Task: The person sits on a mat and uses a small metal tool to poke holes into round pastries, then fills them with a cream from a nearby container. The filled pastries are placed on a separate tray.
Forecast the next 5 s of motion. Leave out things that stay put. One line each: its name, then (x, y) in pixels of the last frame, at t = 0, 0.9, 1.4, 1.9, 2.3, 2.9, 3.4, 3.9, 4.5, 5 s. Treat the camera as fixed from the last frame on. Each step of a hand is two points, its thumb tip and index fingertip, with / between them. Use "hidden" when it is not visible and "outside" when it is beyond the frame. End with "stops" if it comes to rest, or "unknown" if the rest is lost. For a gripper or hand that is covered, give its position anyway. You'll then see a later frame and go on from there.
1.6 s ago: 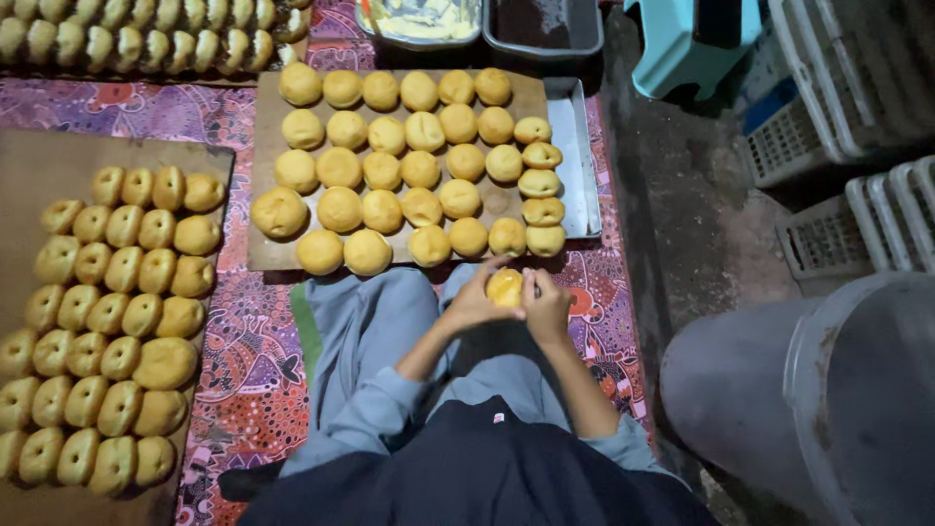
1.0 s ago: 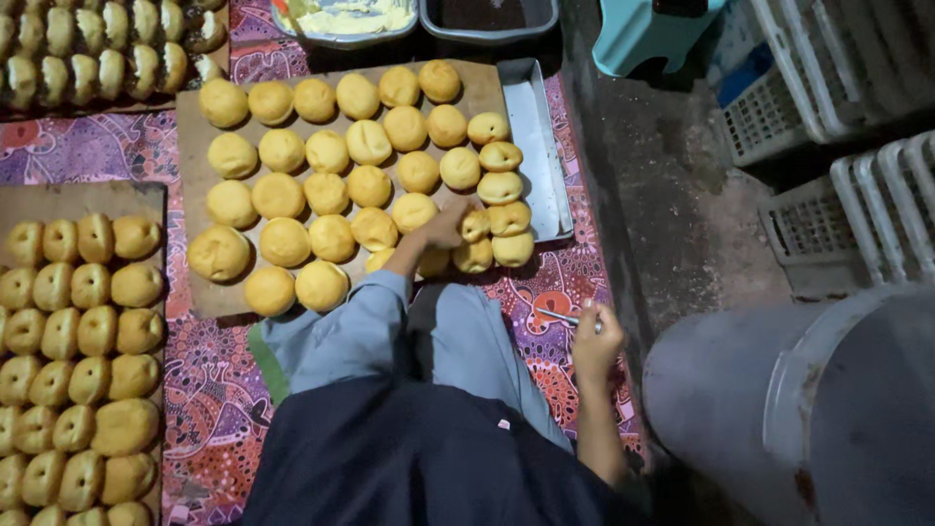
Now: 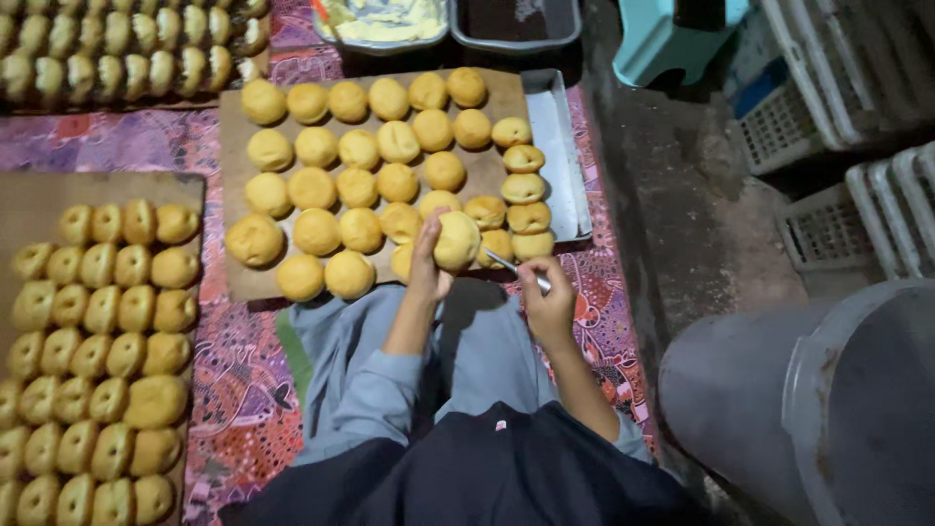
thin metal poking tool: (511, 267) hidden hidden (501, 186) (510, 192) (543, 281) (468, 237) (472, 295) (488, 298) (509, 259)
round golden pastry: (456, 241) (462, 312) (453, 285) (438, 202) (490, 189) (479, 189) stops
round golden pastry: (472, 129) (472, 129) (472, 129) (472, 129) (472, 129) (473, 133) (426, 223) (432, 284) (451, 294) (488, 256)
left hand: (434, 224)/(445, 210) (447, 286)/(453, 276) (464, 273)/(458, 262) (442, 222)/(442, 185) (479, 209)/(502, 182) (481, 146)/(456, 111) (399, 198)/(415, 190) (439, 265)/(440, 248) (442, 263)/(451, 257) (491, 282)/(489, 233)
right hand: (523, 268)/(524, 270) (487, 288)/(487, 293) (471, 259)/(476, 266) (464, 229)/(492, 199) (485, 229)/(504, 210) (557, 278)/(553, 278) (480, 241)/(485, 243) (461, 276)/(466, 285) (481, 273)/(479, 280) (520, 241)/(520, 240)

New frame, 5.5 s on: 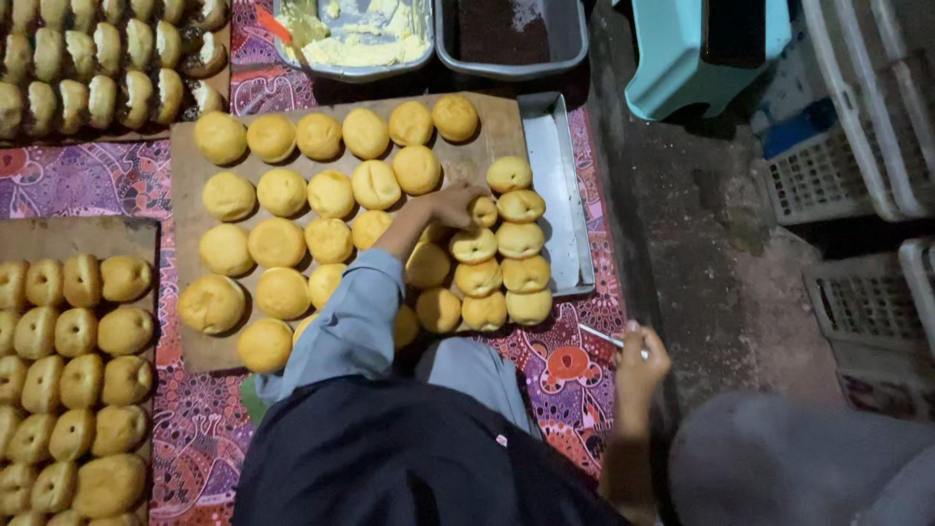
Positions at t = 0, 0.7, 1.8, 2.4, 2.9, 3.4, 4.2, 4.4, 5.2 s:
thin metal poking tool: (608, 339) (543, 314) (482, 395) (502, 336) (587, 304) (603, 357) (466, 414) (451, 438) (463, 470)
round golden pastry: (454, 118) (474, 156) (439, 379) (457, 338) (464, 185) (469, 173) stops
round golden pastry: (438, 310) (438, 310) (438, 310) (438, 310) (438, 310) (438, 310) (413, 366) (403, 404) (430, 455)
left hand: (471, 229)/(487, 195) (474, 160)/(448, 137) (440, 352)/(445, 333) (467, 319)/(463, 302) (467, 205)/(466, 163) (435, 228)/(429, 221) (386, 351)/(404, 333) (382, 384)/(396, 364) (439, 436)/(444, 416)
right hand: (631, 327)/(621, 338) (557, 304)/(553, 304) (484, 374)/(486, 381) (491, 312)/(492, 315) (619, 297)/(610, 298) (628, 351)/(617, 357) (477, 416)/(481, 416) (463, 435)/(469, 437) (474, 455)/(474, 456)

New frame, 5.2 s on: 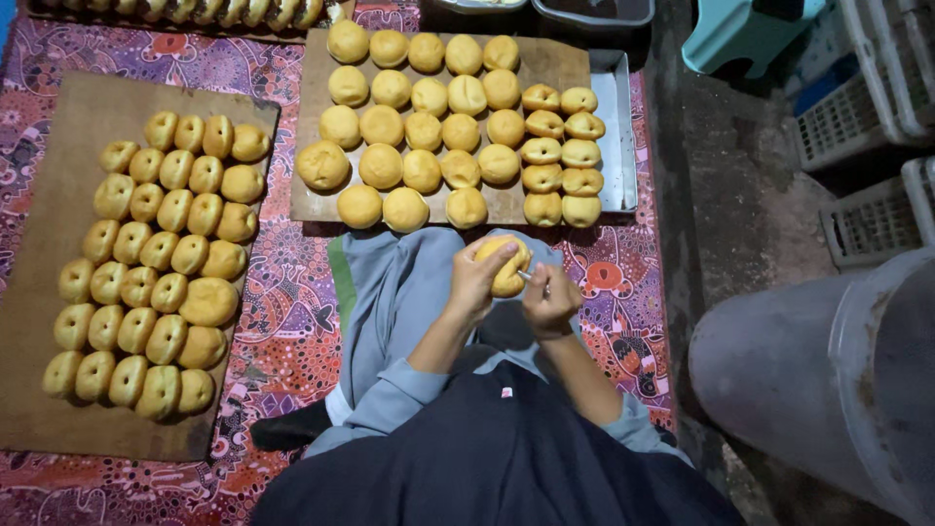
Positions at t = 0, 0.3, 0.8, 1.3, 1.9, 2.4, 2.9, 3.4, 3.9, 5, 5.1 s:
thin metal poking tool: (529, 279) (529, 277) (529, 269) (595, 274) (670, 278) (606, 272) (536, 217) (508, 267) (528, 263) (550, 235) (589, 233)
round golden pastry: (503, 266) (494, 278) (499, 271) (520, 248) (519, 206) (504, 202) stops
round golden pastry: (498, 164) (498, 164) (498, 164) (498, 164) (498, 164) (513, 160) (483, 210) (474, 249) (497, 267) (510, 230) (503, 203)
left hand: (514, 248)/(516, 242) (508, 259)/(509, 257) (492, 239)/(504, 246) (527, 280)/(526, 232) (500, 226)/(527, 200) (516, 177)/(497, 143) (478, 212)/(466, 185) (469, 230)/(475, 217) (499, 237)/(504, 235) (511, 247)/(514, 209) (499, 214)/(509, 183)
right hand: (541, 263)/(539, 271) (526, 256)/(523, 269) (518, 252)/(519, 262) (541, 230)/(544, 236) (697, 268)/(687, 277) (624, 260)/(618, 265) (547, 219)/(546, 221) (523, 255)/(531, 269) (519, 241)/(525, 255) (565, 218)/(565, 219) (614, 217)/(607, 223)

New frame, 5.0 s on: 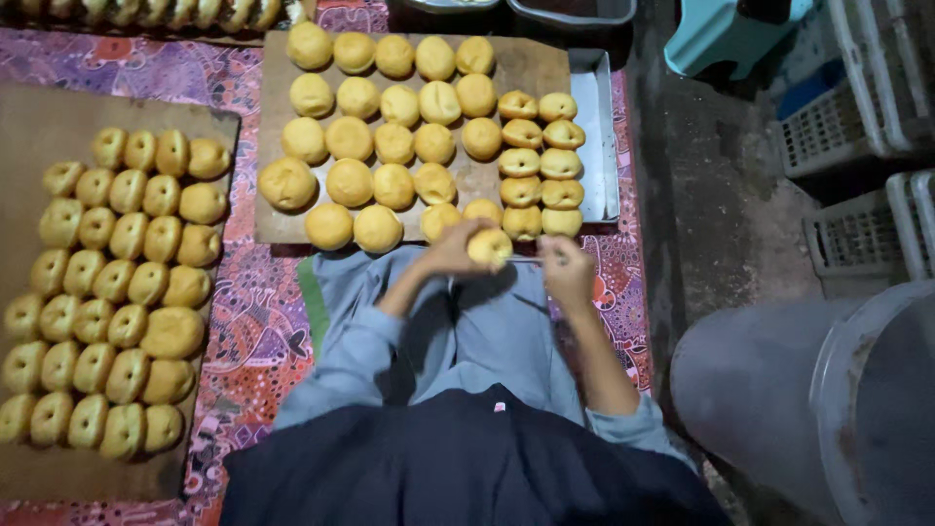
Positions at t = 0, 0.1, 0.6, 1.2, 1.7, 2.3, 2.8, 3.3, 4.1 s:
thin metal poking tool: (529, 259) (570, 255) (602, 290) (546, 254) (497, 265) (511, 282) (494, 269) (502, 279) (520, 262)
round golden pastry: (489, 248) (482, 218) (487, 199) (472, 185) stops
round golden pastry: (481, 137) (481, 137) (481, 137) (484, 144) (449, 245) (463, 279) (451, 269) (460, 280) (489, 265)
left hand: (490, 268)/(492, 228) (477, 231)/(488, 198) (488, 180)/(486, 178) (489, 143)/(468, 129) (437, 227)/(446, 210) (471, 250)/(476, 240) (434, 247)/(439, 236) (441, 250)/(458, 248) (501, 296)/(489, 235)
right hand: (544, 242)/(545, 241) (595, 239)/(588, 244) (621, 277)/(613, 289) (558, 248)/(557, 254) (510, 260)/(514, 267) (496, 261)/(496, 268) (492, 252)/(487, 256) (485, 258)/(489, 272) (507, 242)/(508, 252)

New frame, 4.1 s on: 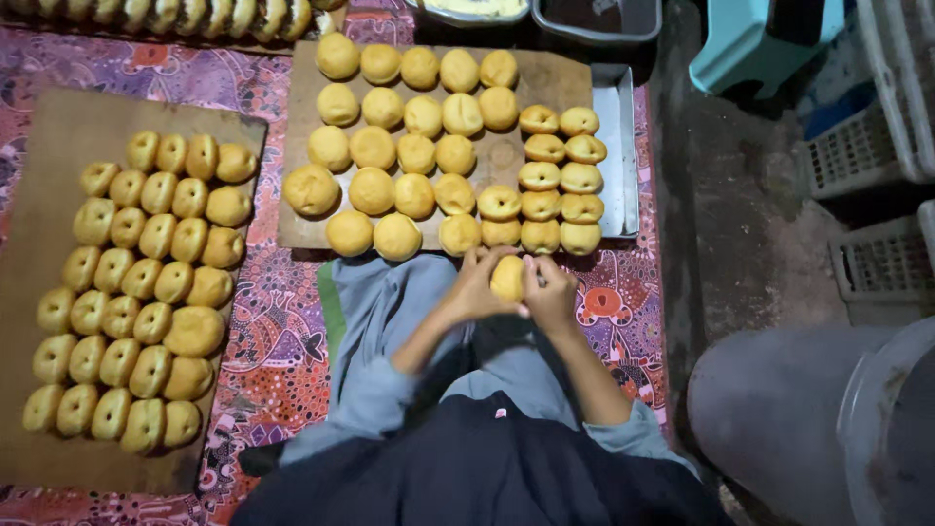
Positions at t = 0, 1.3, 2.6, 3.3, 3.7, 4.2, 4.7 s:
thin metal poking tool: (539, 278) (602, 282) (481, 282) (487, 285) (489, 286) (499, 289) (558, 279)
round golden pastry: (508, 279) (489, 171) stops
round golden pastry: (498, 108) (498, 108) (438, 271) (458, 295) (453, 303) (468, 301) (504, 265)
left hand: (519, 311)/(509, 250) (490, 123)/(494, 127) (436, 255)/(444, 232) (452, 272)/(455, 256) (453, 269)/(459, 262) (473, 269)/(479, 266) (514, 289)/(501, 237)
right hand: (527, 258)/(528, 268) (622, 271)/(615, 275) (496, 269)/(503, 280) (485, 271)/(492, 291) (473, 270)/(466, 276) (485, 269)/(487, 284) (522, 241)/(525, 252)

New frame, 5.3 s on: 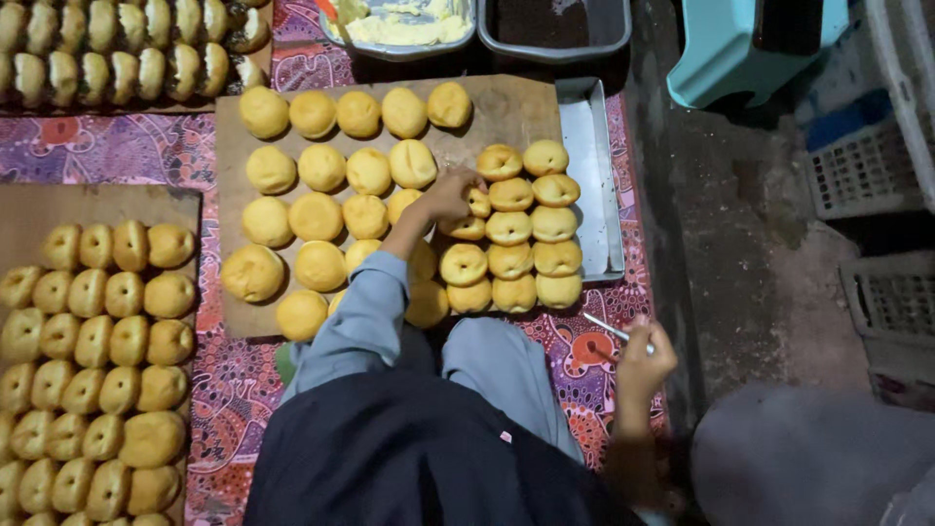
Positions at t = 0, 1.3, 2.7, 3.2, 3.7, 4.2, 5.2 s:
thin metal poking tool: (614, 330) (566, 319) (478, 480) (494, 460) (498, 398) (502, 352) (623, 310)
round golden pastry: (449, 105) (465, 156) (426, 502) (447, 466) (466, 454) (465, 396) (474, 169)
left hand: (468, 210)/(481, 190) (465, 165)/(444, 134) (451, 449)/(464, 437) (453, 408)/(467, 399) (461, 392)/(472, 387) (457, 345)/(467, 339) (466, 176)/(479, 153)
right hand: (642, 320)/(627, 329) (584, 314)/(578, 319) (477, 463)/(487, 470) (489, 437)/(493, 439) (473, 398)/(484, 406) (476, 342)/(482, 352) (650, 298)/(636, 310)

